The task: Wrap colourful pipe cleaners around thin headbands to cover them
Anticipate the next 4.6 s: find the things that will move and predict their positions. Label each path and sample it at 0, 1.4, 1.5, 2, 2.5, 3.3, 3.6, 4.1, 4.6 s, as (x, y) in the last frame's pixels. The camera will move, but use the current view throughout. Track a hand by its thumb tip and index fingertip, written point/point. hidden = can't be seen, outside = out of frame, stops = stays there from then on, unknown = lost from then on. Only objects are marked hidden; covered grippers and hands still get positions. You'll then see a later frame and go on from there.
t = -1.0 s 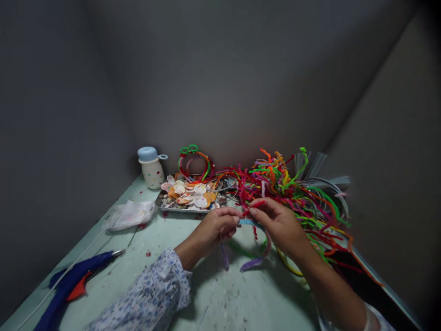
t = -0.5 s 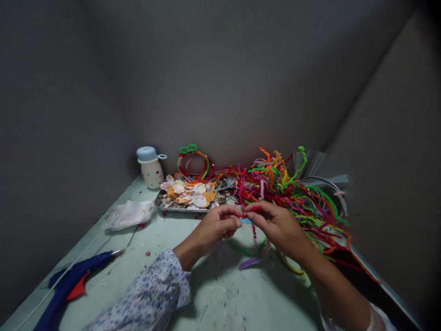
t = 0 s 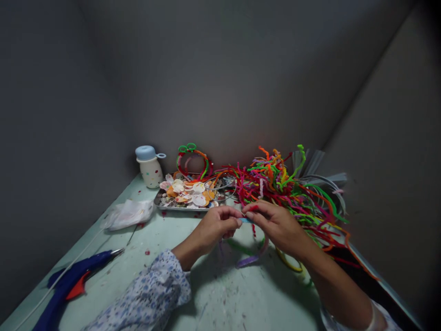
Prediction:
pastel purple, pink and blue headband: (245, 221) (238, 238) stops
red pipe cleaner: (247, 216) (232, 212) (225, 207) (219, 202) (240, 211) (235, 210) (237, 213) stops
left hand: (244, 224)/(243, 220) (238, 222)/(236, 229) (233, 213)/(232, 222) (224, 206)/(228, 209) (244, 217)/(247, 227) (240, 217)/(238, 226) (240, 215)/(239, 226) (242, 216)/(244, 223) (243, 220)/(244, 227)
right hand: (248, 213)/(240, 214) (238, 206)/(230, 204) (237, 204)/(233, 202) (245, 194)/(242, 195) (246, 210)/(247, 212) (245, 219)/(242, 218) (246, 219)/(248, 225) (246, 215)/(246, 220) (245, 213)/(246, 219)

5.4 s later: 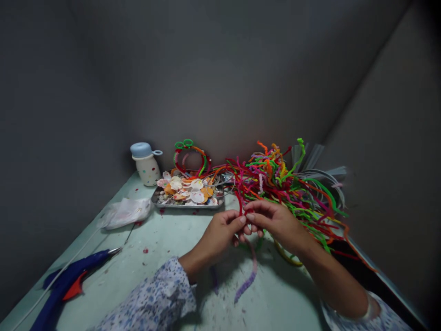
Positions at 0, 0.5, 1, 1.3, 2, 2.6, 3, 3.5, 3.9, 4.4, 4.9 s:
red pipe cleaner: (241, 209) (239, 210) (239, 210) (241, 211) (241, 210) (240, 210) (246, 216) (242, 205) (244, 211) (248, 223) (247, 223)
left hand: (249, 217)/(250, 226) (250, 219)/(250, 226) (249, 217)/(248, 224) (250, 218)/(250, 228) (249, 216)/(251, 227) (249, 217)/(248, 226) (252, 228)/(253, 238) (238, 210)/(235, 213) (243, 215)/(239, 218) (246, 219)/(254, 228) (241, 218)/(240, 228)
right hand: (248, 216)/(244, 211) (248, 217)/(244, 212) (248, 217)/(243, 210) (249, 220)/(245, 216) (247, 217)/(245, 217) (251, 209)/(245, 208) (247, 213)/(244, 217) (254, 221)/(254, 228) (250, 215)/(243, 207) (250, 215)/(247, 217) (247, 215)/(246, 217)

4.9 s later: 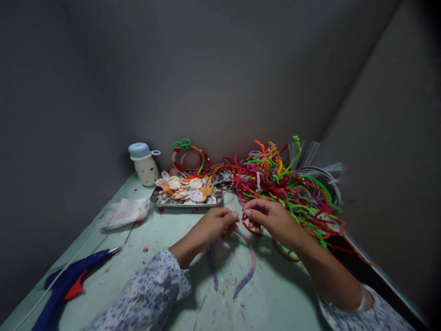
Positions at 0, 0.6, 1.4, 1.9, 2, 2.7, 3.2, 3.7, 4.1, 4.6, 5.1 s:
pastel purple, pink and blue headband: (237, 232) (237, 220) (245, 222) (241, 219) (240, 218) (239, 217) stops
red pipe cleaner: (245, 220) (243, 222) (250, 229) (247, 227) (247, 226) (245, 223) (246, 224) (246, 224) (244, 223) stops
left hand: (238, 215)/(238, 225) (236, 222)/(232, 221) (250, 226)/(246, 217) (244, 221)/(244, 218) (242, 220)/(242, 218) (242, 219)/(242, 219) (243, 217)/(241, 217) (243, 218)/(242, 217) (239, 219)/(240, 220) (237, 219)/(238, 221) (243, 218)/(243, 217)
right hand: (244, 212)/(244, 214) (244, 211)/(242, 212) (254, 212)/(248, 211) (247, 213)/(242, 213) (247, 213)/(241, 213) (248, 215)/(240, 211) (246, 214)/(241, 211) (244, 214)/(243, 213) (242, 215)/(241, 213) (241, 215)/(240, 216) (247, 216)/(241, 214)

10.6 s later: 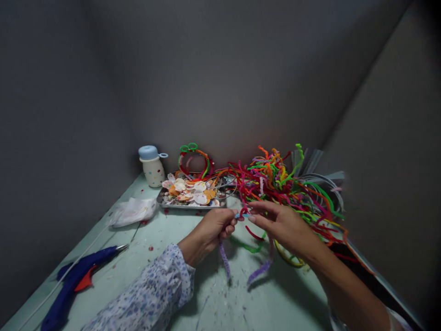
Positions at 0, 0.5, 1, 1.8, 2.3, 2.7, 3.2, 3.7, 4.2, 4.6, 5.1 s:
pastel purple, pink and blue headband: (245, 216) (247, 213) (247, 214) (248, 220) (252, 223) (251, 226) (248, 223) (242, 219) (240, 219) stops
left hand: (239, 213)/(238, 219) (241, 211)/(238, 216) (242, 214)/(241, 215) (249, 218)/(247, 220) (250, 220)/(247, 223) (249, 222)/(245, 228) (249, 221)/(242, 227) (247, 223)/(245, 226) (247, 224)/(243, 223) (244, 223)/(243, 225) (247, 221)/(241, 226)
right hand: (250, 216)/(245, 207) (250, 215)/(243, 211) (248, 215)/(243, 211) (253, 211)/(255, 225) (251, 216)/(252, 219) (251, 218)/(250, 223) (248, 219)/(248, 223) (247, 216)/(248, 220) (249, 220)/(243, 218) stops

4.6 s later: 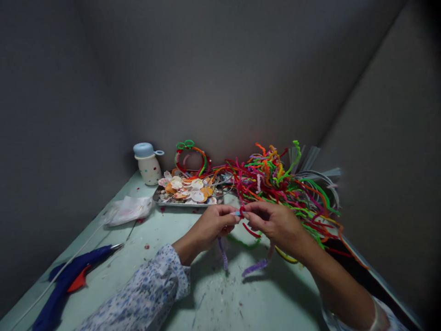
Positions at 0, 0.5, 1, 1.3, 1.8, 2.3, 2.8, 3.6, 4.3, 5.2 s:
left hand: (242, 219)/(240, 222) (245, 217)/(239, 222) (243, 217)/(242, 218) (238, 218)/(240, 217) (240, 220)/(244, 219) (241, 219)/(243, 217) (240, 217)/(241, 218) (241, 218)/(247, 213) (244, 216)/(248, 216) (244, 213)/(244, 217)

